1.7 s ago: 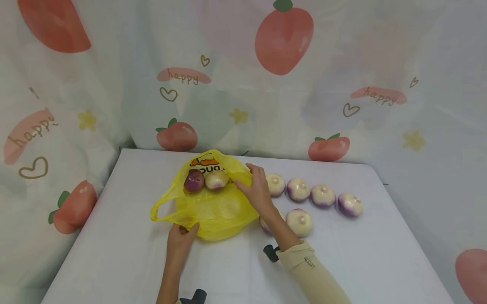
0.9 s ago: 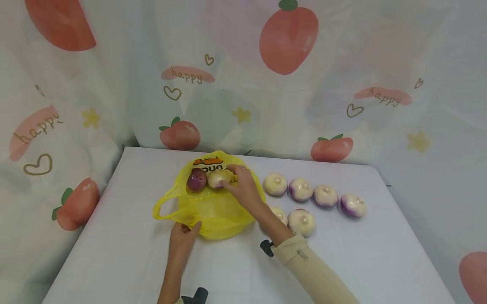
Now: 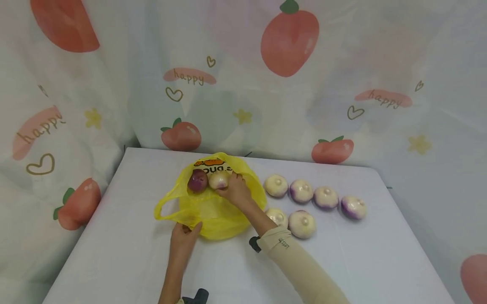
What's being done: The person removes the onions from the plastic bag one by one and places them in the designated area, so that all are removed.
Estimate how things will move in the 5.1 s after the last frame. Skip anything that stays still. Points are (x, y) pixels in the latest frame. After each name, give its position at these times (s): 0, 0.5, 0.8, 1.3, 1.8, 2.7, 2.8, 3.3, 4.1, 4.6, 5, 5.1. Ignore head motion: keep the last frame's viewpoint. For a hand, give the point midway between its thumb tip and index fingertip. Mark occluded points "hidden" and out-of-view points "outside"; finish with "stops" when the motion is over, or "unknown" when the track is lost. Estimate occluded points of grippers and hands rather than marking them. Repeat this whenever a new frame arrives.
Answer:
white and purple onion: (219, 180) (218, 181) (218, 184) (216, 189) (217, 192) (216, 189) (216, 190) (221, 196) (231, 207) (237, 209) (243, 211) (245, 212)
right hand: (233, 182) (233, 178) (232, 181) (228, 187) (225, 189) (222, 187) (221, 189) (228, 194) (238, 203) (245, 207) (253, 210) (254, 210)

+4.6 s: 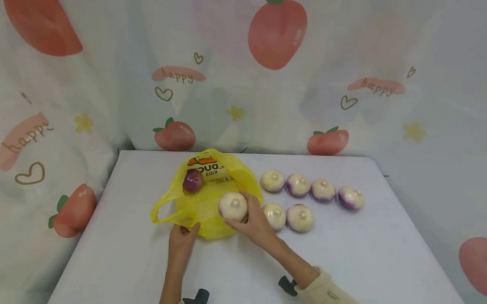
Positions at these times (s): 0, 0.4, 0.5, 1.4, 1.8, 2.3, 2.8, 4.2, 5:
white and purple onion: (233, 207) (240, 209) (241, 209) (261, 208) (268, 205) (297, 197) (320, 201) (329, 218) (329, 218)
right hand: (242, 205) (250, 207) (251, 208) (272, 207) (280, 205) (307, 199) (331, 200) (339, 216) (340, 217)

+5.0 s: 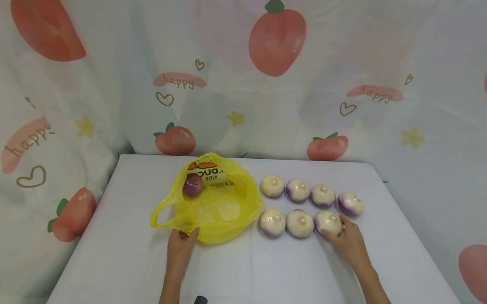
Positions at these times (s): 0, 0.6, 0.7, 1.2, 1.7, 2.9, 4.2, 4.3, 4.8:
right hand: (339, 222) (340, 219) (340, 217) (333, 205) (312, 197) (274, 186) (242, 178) (239, 179) (225, 182)

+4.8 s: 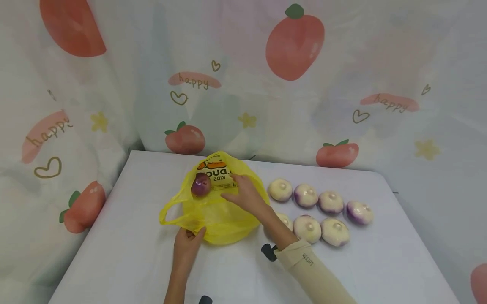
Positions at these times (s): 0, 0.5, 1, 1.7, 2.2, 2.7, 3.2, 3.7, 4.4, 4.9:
white and purple onion: (202, 185) (202, 185) (200, 185) (200, 190) (206, 197) (210, 190) (215, 191) (232, 198) (266, 205) (293, 205)
right hand: (235, 184) (224, 187) (212, 183) (204, 188) (210, 195) (215, 190) (216, 190) (232, 194) (271, 202) (302, 203)

